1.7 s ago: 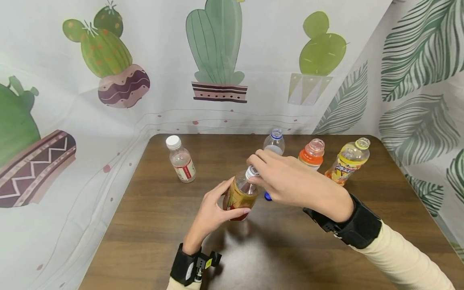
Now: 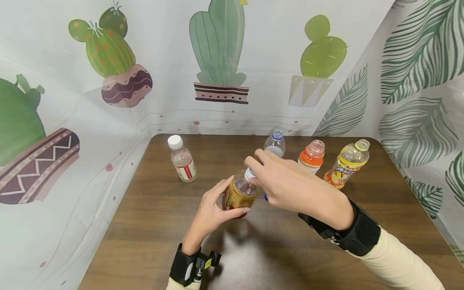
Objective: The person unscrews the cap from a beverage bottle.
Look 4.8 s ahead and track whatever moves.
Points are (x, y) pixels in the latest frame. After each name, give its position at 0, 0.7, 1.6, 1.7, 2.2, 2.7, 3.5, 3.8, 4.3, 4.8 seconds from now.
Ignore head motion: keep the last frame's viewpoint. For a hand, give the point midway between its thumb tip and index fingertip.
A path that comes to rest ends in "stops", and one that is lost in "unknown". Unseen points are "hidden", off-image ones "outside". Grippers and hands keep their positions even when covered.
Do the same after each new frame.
tea bottle with gold and red label: (239, 195) (240, 192) (238, 191) (237, 191) (213, 186) (208, 184) (205, 182) (207, 180) (213, 177) (219, 176)
small white printed cap: (250, 173) (254, 167) (249, 166) (247, 165) (243, 166) (230, 193) stops
left hand: (240, 192) (240, 190) (238, 190) (236, 191) (213, 188) (206, 185) (205, 184) (206, 181) (212, 179) (219, 180)
right hand: (247, 177) (251, 171) (244, 170) (244, 167) (235, 168) (226, 192) (225, 182) (227, 162) (216, 166) (216, 170)

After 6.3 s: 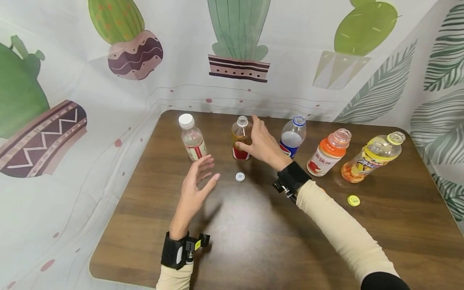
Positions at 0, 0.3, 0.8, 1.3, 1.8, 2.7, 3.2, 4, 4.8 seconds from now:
clear bottle with red and white label: (194, 141) (194, 141) (194, 142) (197, 143) (229, 158) (255, 182) stops
wide white cap: (186, 121) (186, 121) (186, 121) (191, 119) (227, 127) (271, 153) (270, 156) (268, 158) (274, 160)
left hand: (211, 166) (202, 166) (187, 166) (177, 163) (218, 167) (254, 179) (255, 182) stops
right hand: (242, 129) (228, 122) (187, 129) (190, 129) (224, 144) (267, 154) (265, 158) (274, 150) (266, 162)

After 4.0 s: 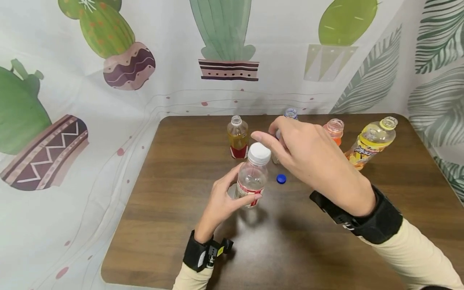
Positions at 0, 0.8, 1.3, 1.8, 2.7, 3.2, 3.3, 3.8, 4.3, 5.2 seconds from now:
wide white cap: (260, 153) (261, 154) (262, 155) (267, 154) (267, 158) (268, 158) (268, 158) (296, 158) (365, 203) (366, 233)
right hand: (260, 143) (254, 156) (253, 145) (262, 158) (257, 163) (262, 162) (262, 162) (283, 159) (354, 203) (360, 231)

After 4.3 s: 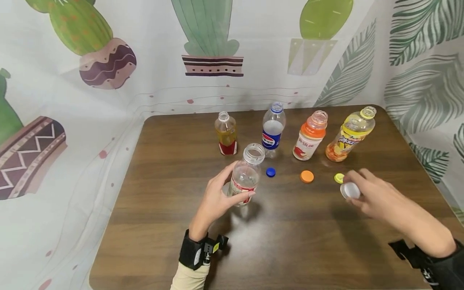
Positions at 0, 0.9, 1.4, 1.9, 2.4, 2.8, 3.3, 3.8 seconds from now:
clear bottle with red and white label: (245, 177) (250, 174) (254, 176) (266, 174) (270, 175) (283, 174) (346, 179) (365, 185)
wide white cap: (350, 190) (352, 219) (357, 220) stops
left hand: (245, 178) (248, 175) (253, 176) (264, 175) (268, 176) (270, 176) (257, 173) (251, 171)
right hand: (340, 191) (346, 218) (335, 188) (281, 165) (269, 164) (283, 161) (353, 166) (374, 176)

